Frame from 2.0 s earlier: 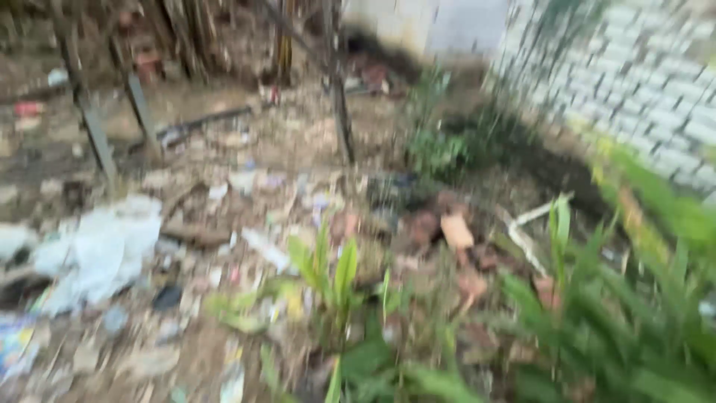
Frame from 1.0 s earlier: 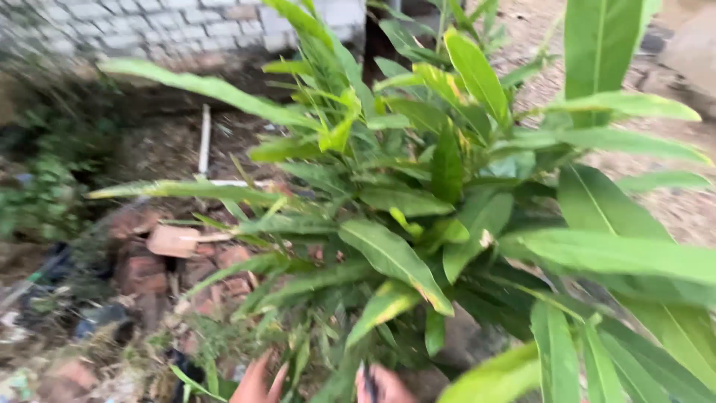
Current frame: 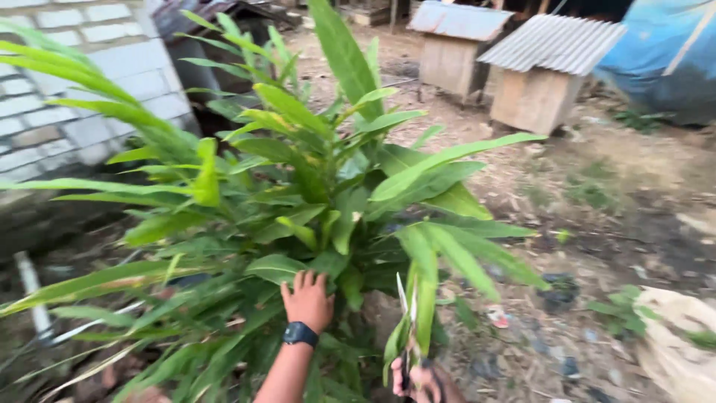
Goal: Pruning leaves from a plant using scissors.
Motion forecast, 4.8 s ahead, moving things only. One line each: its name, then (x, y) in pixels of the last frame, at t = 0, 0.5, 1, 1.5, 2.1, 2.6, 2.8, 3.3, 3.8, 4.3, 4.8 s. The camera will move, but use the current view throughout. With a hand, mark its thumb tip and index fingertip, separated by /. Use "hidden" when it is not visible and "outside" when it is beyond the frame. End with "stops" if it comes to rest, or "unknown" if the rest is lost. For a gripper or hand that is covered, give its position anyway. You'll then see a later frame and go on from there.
black-handled scissors: (412, 336) (364, 325) (354, 390) (325, 389) outside outside outside outside (360, 401) (393, 383) (460, 315)
leafy stem with yellow-tipped leaves: (274, 270) (274, 281) (299, 360) outside outside outside outside hidden hidden hidden hidden
left hand: (330, 297)/(323, 274) (284, 320)/(286, 322) (293, 389)/(297, 401) outside outside outside outside outside outside/(270, 399) outside/(302, 380) (436, 314)/(417, 286)
right hand: (411, 370)/(395, 365) (378, 332)/(358, 356) (342, 372)/(350, 400) (315, 383)/(329, 402) outside outside outside outside outside (388, 392)/outside (449, 311)/(436, 312)

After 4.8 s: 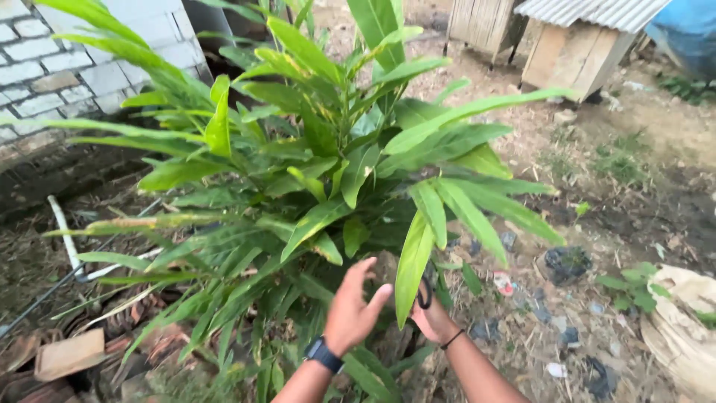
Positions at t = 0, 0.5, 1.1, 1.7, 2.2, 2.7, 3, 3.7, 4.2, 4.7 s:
black-handled scissors: (424, 289) hidden hidden (344, 283) (349, 288) (386, 273) (410, 263) (385, 257) (362, 224) (366, 204)
sprig of long green leaves: (445, 215) (438, 213) (386, 216) (328, 289) (290, 314) (313, 328) (325, 309) (326, 292) (300, 262) (314, 264)
left hand: (386, 290)/(371, 260) (438, 270)/(444, 264) (375, 252)/(356, 225) (298, 264)/(314, 277) (257, 291)/(275, 297) (290, 306)/(276, 297) (305, 288)/(292, 275) (296, 291)/(269, 261) (292, 261)/(281, 262) (296, 274)/(288, 262)
right hand: (412, 285)/(401, 285) (419, 234)/(395, 242) (369, 241)/(360, 250) (337, 291)/(340, 300) (344, 293)/(351, 303) (369, 326)/(366, 326) (409, 263)/(396, 271) (385, 261)/(381, 275) (358, 219)/(359, 238) (357, 203)/(365, 220)

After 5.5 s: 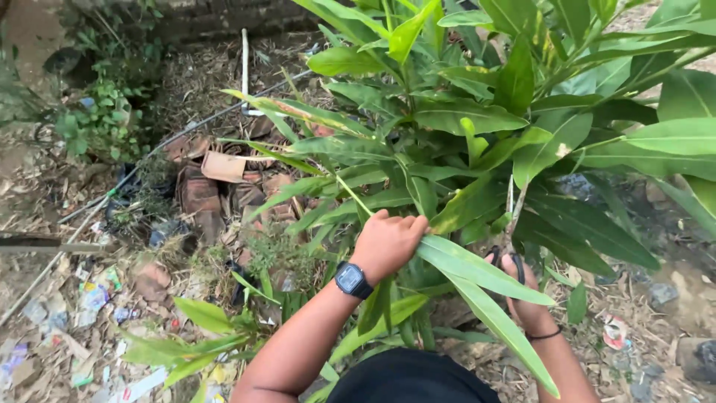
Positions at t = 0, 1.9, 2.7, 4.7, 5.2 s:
black-handled scissors: (508, 236) (439, 298) outside hidden hidden
left hand: (422, 233)/(416, 229) (345, 275)/(347, 263) outside unknown
right hand: (509, 255)/(489, 260) (428, 314)/(444, 313) outside unknown

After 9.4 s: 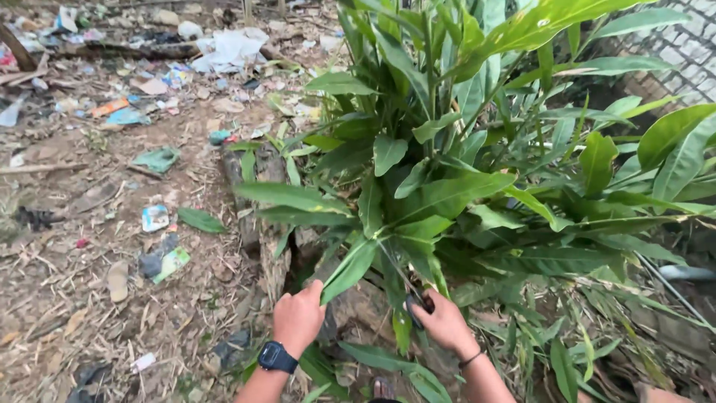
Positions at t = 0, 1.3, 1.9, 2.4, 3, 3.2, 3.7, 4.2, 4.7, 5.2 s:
black-handled scissors: (411, 289) (433, 262) (424, 118) (420, 129) (421, 140) (400, 146) (415, 85) (401, 122) (443, 95) (434, 64)
broad green leaf: (350, 269) (333, 260) (335, 266) (310, 280) (310, 281) (312, 281) (315, 280) (307, 232) (357, 182) (337, 208)
left hand: (324, 305)/(316, 294) (329, 289)/(313, 266) (333, 298)/(315, 278) (309, 313)/(290, 295) (308, 315)/(289, 297) (311, 315)/(292, 298) (313, 314)/(296, 298) (311, 264)/(290, 242) (349, 222)/(333, 195) (332, 244)/(314, 219)
right hand: (410, 305)/(423, 299) (422, 271)/(434, 275) (415, 125)/(434, 145) (412, 138)/(425, 153) (409, 144)/(414, 160) (394, 149)/(401, 161) (410, 73)/(403, 100) (392, 123)/(398, 143) (430, 98)/(444, 119) (423, 63)/(437, 87)

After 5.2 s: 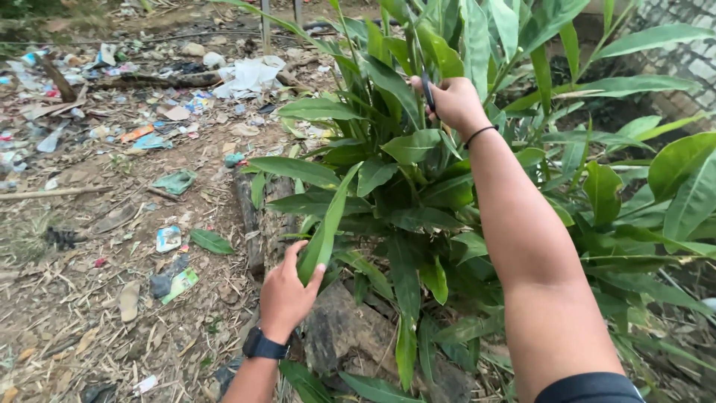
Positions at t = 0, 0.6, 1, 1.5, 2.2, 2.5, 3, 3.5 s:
black-handled scissors: (425, 81) (414, 176) (406, 256) (420, 280) (397, 330) (392, 324) (387, 342) (391, 354)
broad green leaf: (327, 229) (333, 221) (359, 233) (373, 262) (353, 256) (366, 266) stops
left hand: (322, 266)/(304, 241) (322, 264)/(306, 241) (331, 261)/(333, 259) (342, 284)/(345, 286) (325, 278)/(329, 278) (336, 282)/(338, 279) (339, 283)/(340, 281) (343, 290)/(347, 291)
right hand: (413, 80)/(430, 104) (402, 184)/(409, 196) (395, 267)/(407, 263) (408, 296)/(414, 290) (386, 345)/(395, 336) (380, 338)/(401, 340) (376, 358)/(387, 352) (376, 358)/(390, 353)

